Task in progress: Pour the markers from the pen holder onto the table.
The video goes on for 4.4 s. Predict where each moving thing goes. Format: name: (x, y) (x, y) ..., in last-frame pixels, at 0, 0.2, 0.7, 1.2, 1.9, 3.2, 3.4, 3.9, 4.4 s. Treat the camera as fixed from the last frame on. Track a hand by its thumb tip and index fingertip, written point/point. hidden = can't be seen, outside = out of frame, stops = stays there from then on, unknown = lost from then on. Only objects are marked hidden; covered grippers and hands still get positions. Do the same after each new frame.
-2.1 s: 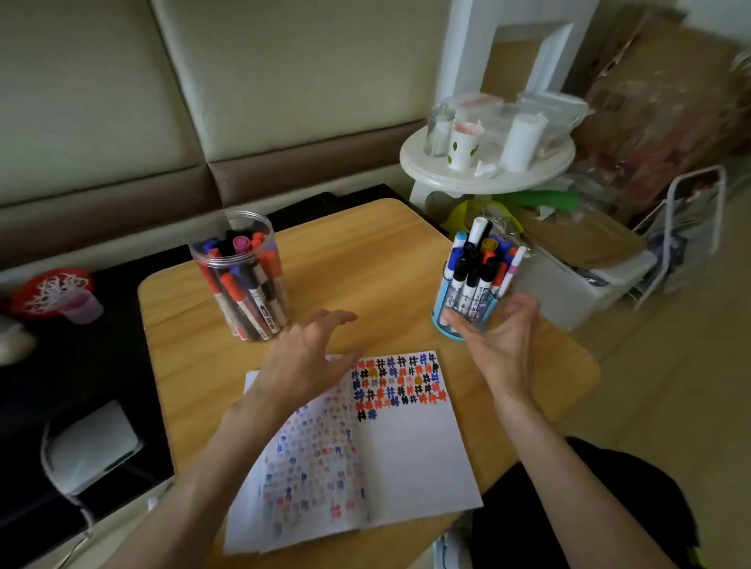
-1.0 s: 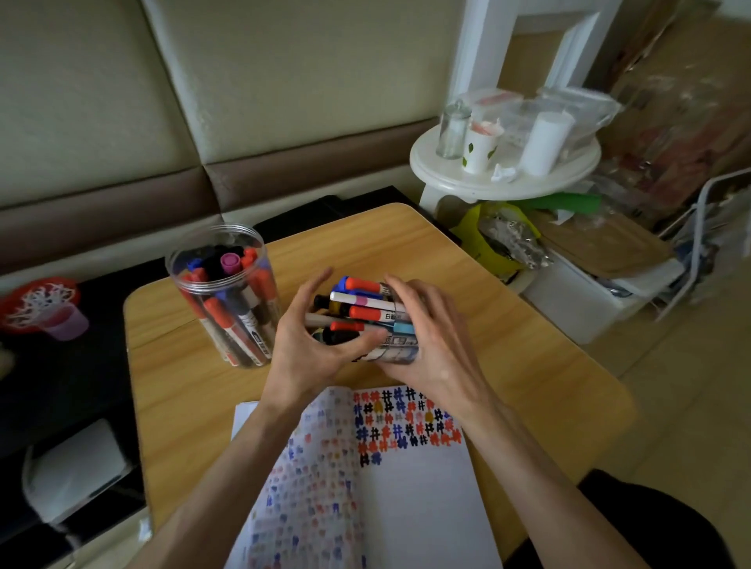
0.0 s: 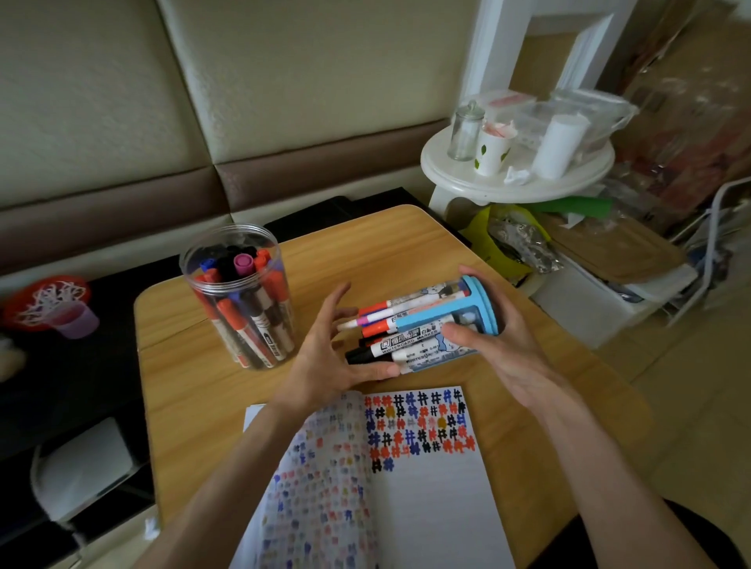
blue pen holder: (452, 317) (440, 312) (468, 304) (468, 304) (499, 314) (513, 311) (514, 308) (472, 301) (491, 302)
white marker with light blue ends: hidden hidden (398, 364) (393, 366) (418, 371) (402, 378) stops
thin white and pink marker: (385, 313) (390, 305) (394, 309) (394, 308) (383, 328) (365, 348) (365, 348) (365, 348) hidden
left hand: (394, 373)/(352, 284) (400, 385)/(365, 291) (394, 387)/(364, 299) (373, 342)/(367, 304) (341, 338)/(342, 332) (366, 368)/(362, 360) (378, 359)/(368, 321) (381, 391)/(356, 292) (386, 373)/(373, 314)
right hand: (443, 337)/(458, 269) (428, 331)/(452, 257) (457, 306)/(481, 248) (461, 303)/(479, 254) (503, 305)/(506, 293) (521, 299)/(521, 288) (519, 297)/(519, 287) (467, 294)/(484, 252) (491, 292)/(507, 256)

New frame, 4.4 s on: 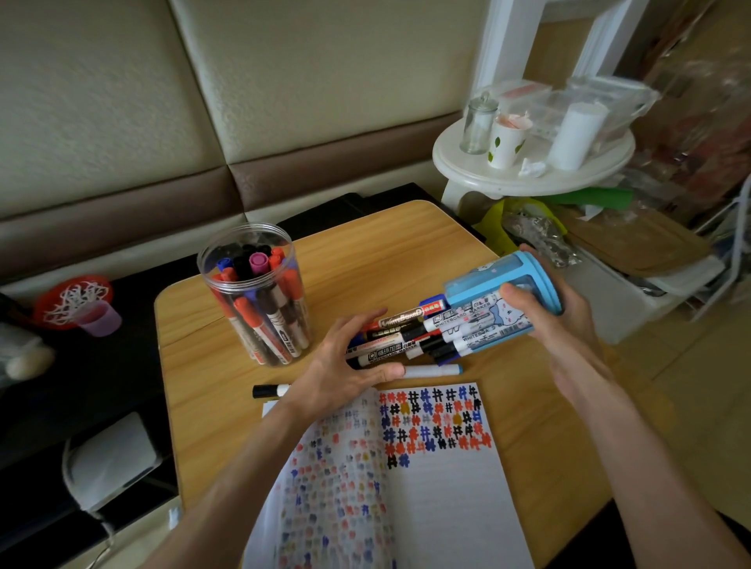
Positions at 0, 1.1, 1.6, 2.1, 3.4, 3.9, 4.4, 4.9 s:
blue pen holder: (507, 298) (476, 301) (471, 304) (475, 305) (534, 311) stops
red-capped marker: hidden hidden hidden hidden (388, 297) (397, 283) (417, 297) (435, 285)
short blue-capped marker: hidden (410, 306) (404, 310) (403, 311) (458, 298) stops
left hand: (401, 369)/(387, 311) (404, 383)/(375, 293) (392, 365)/(383, 304) (391, 362)/(388, 325) (386, 351)/(396, 342) (394, 300)/(388, 277) (385, 305)/(397, 291) (447, 344)/(445, 304)
right hand: (506, 288)/(523, 250) (477, 296)/(481, 272) (477, 295)/(483, 262) (480, 298)/(485, 265) (538, 297)/(539, 279) (540, 298)/(541, 282) stops

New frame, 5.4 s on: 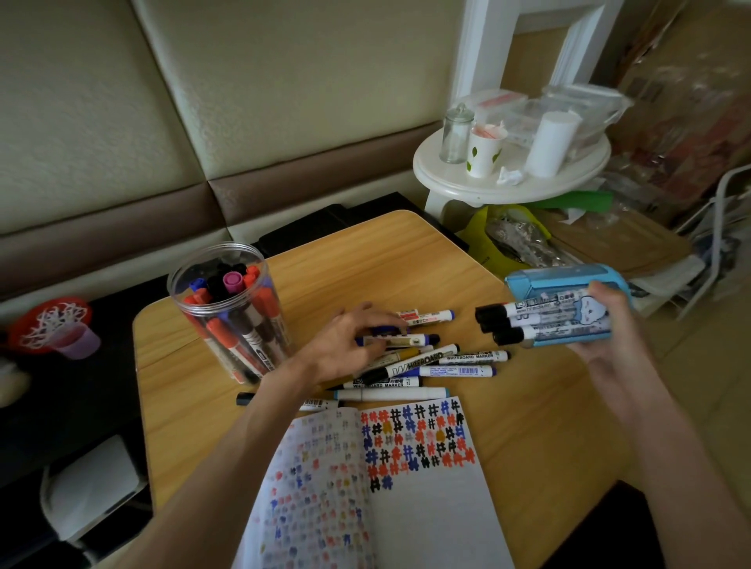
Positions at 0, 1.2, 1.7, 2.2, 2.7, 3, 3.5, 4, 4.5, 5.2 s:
blue pen holder: (569, 304) (468, 304) (496, 306) (521, 305) (522, 308) (508, 315) (516, 309) (518, 306) (537, 306) (525, 310)
black-capped WHITEBOARD marker: hidden hidden hidden hidden (452, 471) (452, 471) (452, 471) (452, 471) (526, 549) (439, 414)
red-capped marker: (397, 316) (397, 316) (397, 316) (397, 316) (397, 316) (397, 316) (397, 316) (389, 264) (477, 461) (429, 392)
left hand: (386, 341)/(408, 322) (388, 331)/(393, 329) (369, 338)/(379, 319) (392, 333)/(397, 307) (403, 355)/(400, 312) (488, 472)/(465, 369) (414, 269)/(397, 249) (372, 279)/(375, 262) (520, 548)/(472, 431) (431, 420)/(432, 378)
right hand: (585, 289)/(573, 284) (472, 290)/(483, 268) (500, 292)/(505, 282) (527, 288)/(533, 276) (530, 290)/(537, 280) (517, 296)/(523, 290) (530, 291)/(528, 285) (538, 287)/(528, 279) (561, 287)/(549, 282) (548, 291)/(539, 283)

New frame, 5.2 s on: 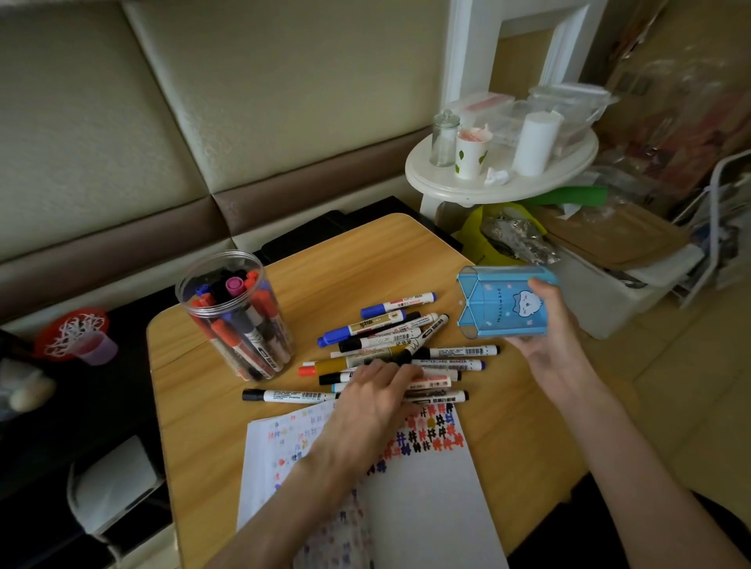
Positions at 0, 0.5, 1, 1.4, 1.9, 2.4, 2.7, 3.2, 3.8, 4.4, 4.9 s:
blue pen holder: (507, 302) (494, 315) (464, 329) (415, 351) (406, 353) (405, 348) (403, 351) (421, 317) (346, 268) (530, 309) (505, 315)
red-capped marker: (422, 384) (405, 393) stops
left hand: (422, 408)/(421, 369) (420, 412)/(404, 399) (411, 429)/(395, 406) (427, 412)/(379, 325) (415, 403)/(378, 316) (411, 399)/(378, 315) (413, 400)/(382, 319) (393, 372)/(365, 315) (354, 355)/(337, 328) (414, 403)/(403, 358) (413, 405)/(403, 356)
right hand: (526, 283)/(520, 276) (516, 293)/(502, 286) (491, 300)/(473, 299) (444, 328)/(422, 319) (406, 424)/(420, 309) (395, 413)/(425, 291) (389, 415)/(428, 289) (394, 356)/(440, 250) (326, 295)/(368, 211) (498, 331)/(566, 248) (474, 335)/(535, 257)

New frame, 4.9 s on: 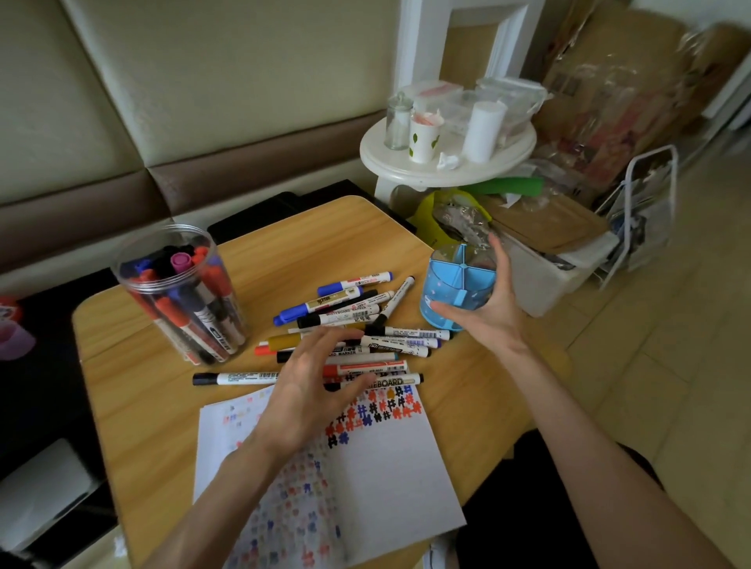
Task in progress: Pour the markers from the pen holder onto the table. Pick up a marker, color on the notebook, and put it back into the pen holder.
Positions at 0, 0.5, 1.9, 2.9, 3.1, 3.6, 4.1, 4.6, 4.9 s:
blue pen holder: (458, 290) (442, 289) stops
black-capped WHITEBOARD marker: (381, 382) (381, 382) (391, 379) (409, 383) (405, 402) (404, 387) stops
left hand: (374, 375)/(363, 329) (368, 384)/(360, 338) (364, 410)/(366, 393) (326, 458)/(329, 444) (329, 451)/(330, 437) (329, 437)/(320, 426) stops
right hand: (430, 309)/(485, 234) (420, 331)/(488, 253) (366, 385)/(365, 402) (371, 399)/(371, 418) (357, 421)/(359, 417) (364, 406)/(370, 422) (361, 412)/(367, 428) (361, 417)/(362, 420) (362, 414)/(369, 431)

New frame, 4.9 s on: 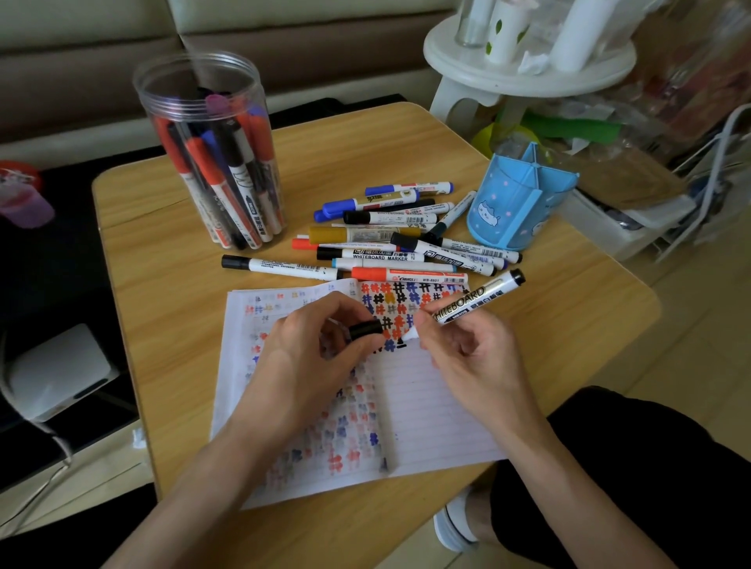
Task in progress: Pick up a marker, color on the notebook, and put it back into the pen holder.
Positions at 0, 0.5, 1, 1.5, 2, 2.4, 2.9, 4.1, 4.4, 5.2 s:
black-capped WHITEBOARD marker: (465, 304) (467, 303) (489, 293) (471, 294) (481, 296) (485, 296) (477, 251) (531, 176) (538, 177) (538, 177)
left hand: (382, 339)/(373, 327) (383, 335)/(374, 325) (400, 350)/(386, 320) (410, 326)/(395, 309) (417, 318)/(418, 289) (424, 315)/(427, 290) (457, 287)/(442, 283) (449, 243)/(433, 215) (424, 243)/(405, 221) (385, 281)/(386, 257)
right hand: (420, 317)/(428, 336) (420, 321)/(420, 323) (445, 303)/(443, 300) (457, 293)/(434, 300) (459, 294)/(438, 301) (463, 297)/(441, 315) (458, 293)/(484, 230) (533, 163)/(547, 147) (474, 244)/(479, 223) (461, 267)/(457, 252)

